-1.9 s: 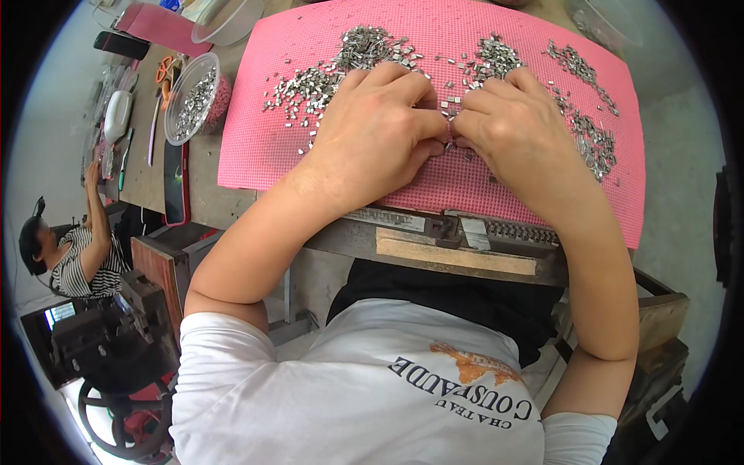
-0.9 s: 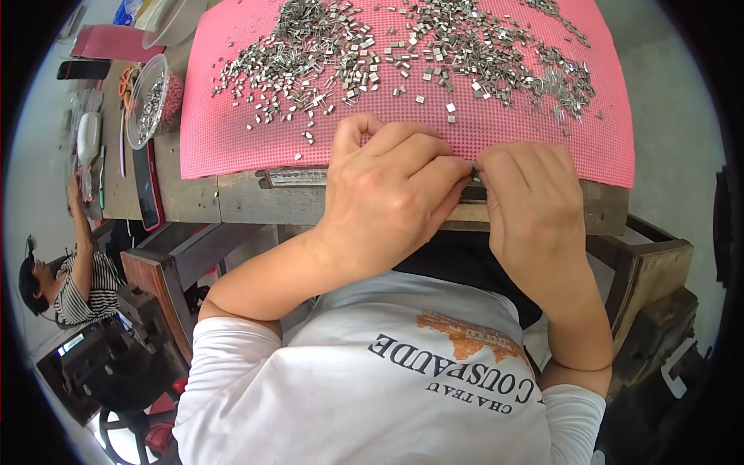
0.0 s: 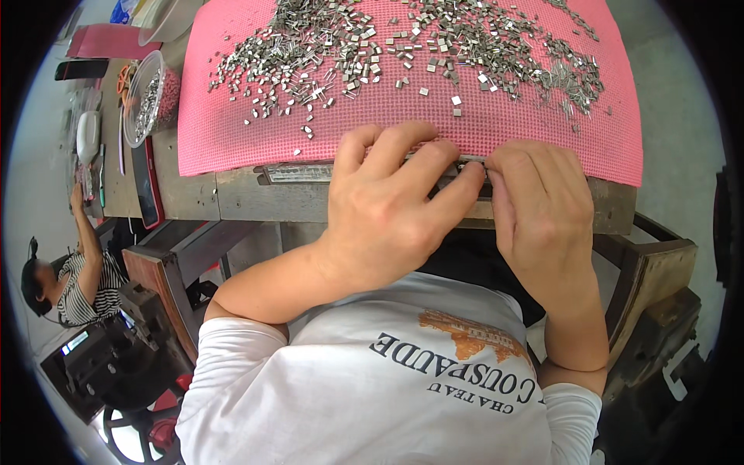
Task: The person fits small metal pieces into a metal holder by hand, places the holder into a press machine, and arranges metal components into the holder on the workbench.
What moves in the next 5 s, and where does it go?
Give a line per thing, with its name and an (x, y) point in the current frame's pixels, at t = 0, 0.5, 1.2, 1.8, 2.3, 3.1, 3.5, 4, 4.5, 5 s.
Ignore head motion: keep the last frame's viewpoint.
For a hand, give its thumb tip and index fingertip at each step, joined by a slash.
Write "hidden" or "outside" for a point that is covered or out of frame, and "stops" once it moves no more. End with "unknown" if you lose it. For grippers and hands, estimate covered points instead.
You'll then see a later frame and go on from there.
small square metal piece: (457, 100) (457, 100) (457, 100) (426, 93) hidden hidden (512, 172) (509, 176) hidden hidden
left hand: (444, 196)/(473, 169) (450, 179)/(469, 149) (409, 104)/(405, 93) (416, 105)/(408, 96) (420, 97)/(412, 92) (447, 159)/(457, 147) (476, 178)/(495, 168) (474, 183)/(489, 168) (476, 186)/(487, 164) (436, 180)/(450, 165)
right hand: (502, 174)/(498, 164) (506, 164)/(504, 149) (478, 102)/(475, 96) (481, 109)/(467, 96) (474, 112)/(470, 102) (528, 161)/(531, 151) (528, 185)/(533, 174) (524, 188)/(529, 172) (517, 181)/(524, 170) (502, 183)/(502, 168)

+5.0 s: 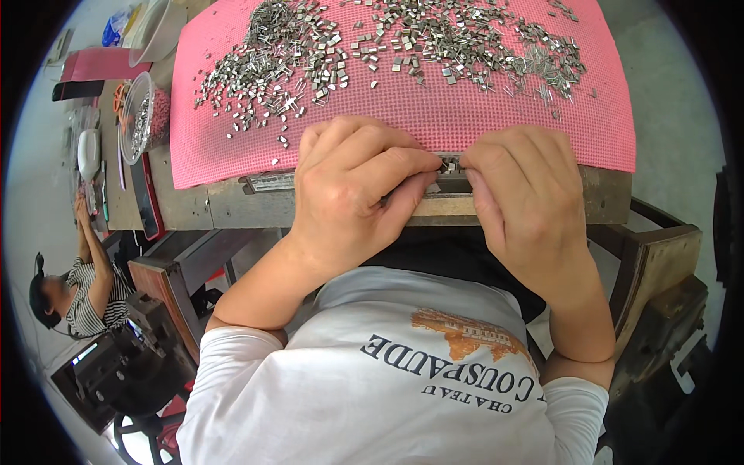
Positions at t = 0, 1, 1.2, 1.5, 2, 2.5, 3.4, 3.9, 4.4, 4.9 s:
left hand: (413, 177)/(423, 161) (409, 174)/(417, 159) (410, 173)/(418, 158) (414, 179)/(425, 164) (428, 184)/(436, 168) (414, 86)/(406, 68) (405, 88)/(402, 82) (405, 86)/(399, 75) (408, 84)/(411, 73) (405, 95)/(407, 84)
right hand: (479, 176)/(475, 160) (455, 181)/(451, 158) (457, 181)/(455, 162) (457, 172)/(457, 164) (463, 173)/(463, 165) (470, 106)/(473, 97) (460, 94)/(472, 95) (476, 95)/(477, 86) (460, 77)/(456, 67) (484, 100)/(477, 87)

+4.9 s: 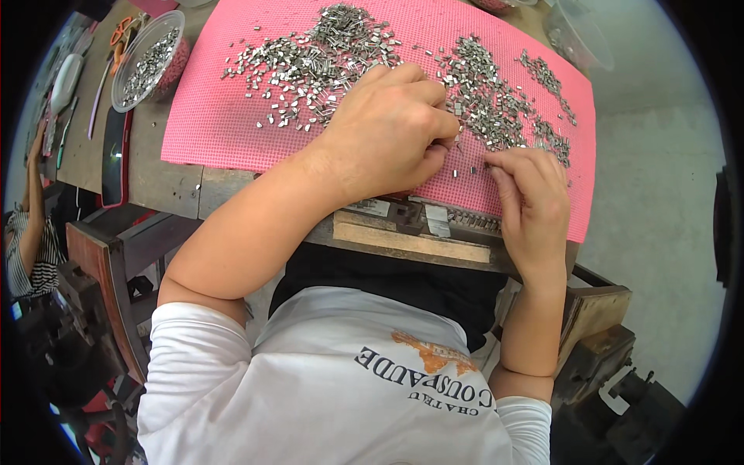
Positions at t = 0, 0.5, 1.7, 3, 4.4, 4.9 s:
long hinged metal holder: (413, 216) (413, 216) (413, 216) (413, 216) (379, 200) (391, 201)
left hand: (430, 147)/(438, 139) (429, 145)/(437, 137) (450, 218)/(463, 215) (451, 195)/(460, 190) (377, 210)/(399, 191) (376, 217)/(397, 196)
right hand: (492, 171)/(492, 160) (482, 171)/(485, 163) (512, 230)/(523, 223) (503, 226)/(509, 220) (491, 222)/(501, 219) (481, 221)/(487, 216)

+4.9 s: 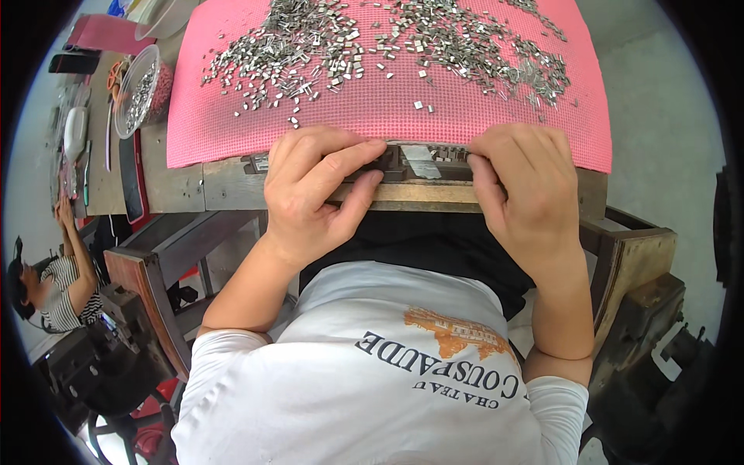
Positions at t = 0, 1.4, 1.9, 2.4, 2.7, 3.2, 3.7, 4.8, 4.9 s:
long hinged metal holder: (395, 162) (397, 162) (396, 161) (396, 160) (395, 160) (392, 158) (387, 165) (485, 168) (484, 168)
left hand: (368, 174)/(378, 146) (363, 181)/(372, 154) (366, 181)/(375, 154) (366, 181)/(375, 153) (367, 181)/(376, 154) (309, 179)/(311, 139) (278, 170)/(278, 145) (449, 175)/(475, 114) (448, 181)/(476, 125)
right hand: (481, 159)/(483, 150) (459, 160)/(456, 150) (460, 159)/(458, 148) (459, 160)/(450, 146) (462, 163)/(448, 149) (459, 157)/(450, 146) (530, 170)/(530, 161) (503, 210)/(527, 169) (505, 209)/(524, 180)

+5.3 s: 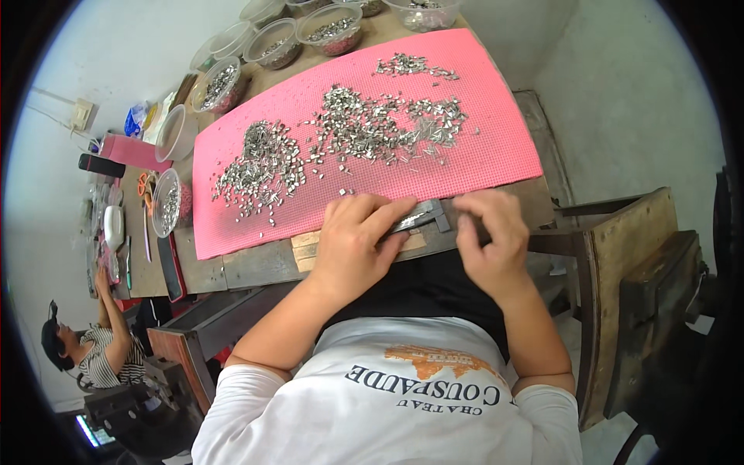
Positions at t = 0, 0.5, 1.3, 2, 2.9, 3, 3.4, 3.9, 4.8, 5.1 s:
long hinged metal holder: (405, 221) (383, 222) (383, 222) (391, 221) (411, 214) stops
left hand: (401, 237)/(410, 199) (333, 173)/(335, 158) (371, 188)/(372, 182) (382, 191)/(378, 188) (394, 226)/(397, 219) (393, 227)/(397, 220) (391, 226)/(394, 218) (394, 224)/(395, 220) (389, 226)/(393, 220) (386, 223)/(387, 217)
right hand: (470, 217)/(464, 202) (503, 134)/(496, 124) (478, 173)/(476, 160) (440, 211)/(434, 204) (445, 214)/(427, 197) stops

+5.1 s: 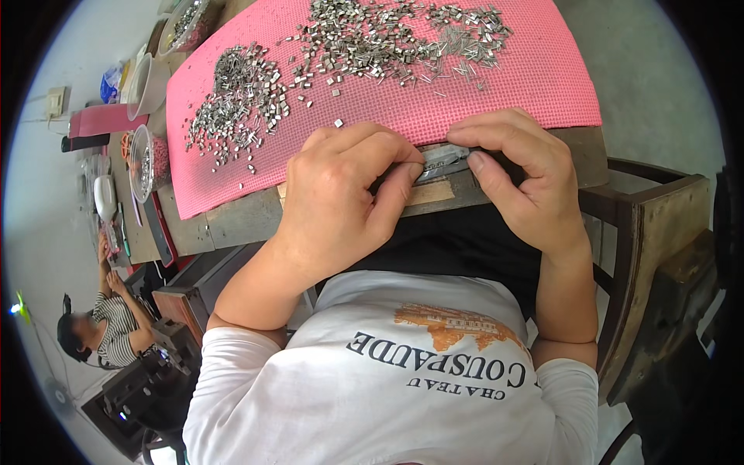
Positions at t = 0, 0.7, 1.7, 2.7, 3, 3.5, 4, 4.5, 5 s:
long hinged metal holder: (435, 163) (434, 162) (405, 172) (405, 172) (405, 172) (405, 172) (405, 172) (450, 158) (448, 159)
left hand: (403, 168)/(404, 161) (400, 172)/(408, 149) (390, 87)/(389, 78) (397, 98)/(397, 93) (407, 105)/(403, 108) (410, 102)/(404, 102) (418, 158)/(419, 148) (422, 169)/(426, 162) (415, 194)/(434, 152)
right hand: (476, 159)/(458, 138) (490, 145)/(476, 125) (501, 108)/(506, 96) (514, 129)/(502, 119) (501, 137)/(495, 124) (480, 158)/(473, 150) (471, 163)/(459, 149) (487, 130)/(473, 107) (494, 142)/(482, 124)

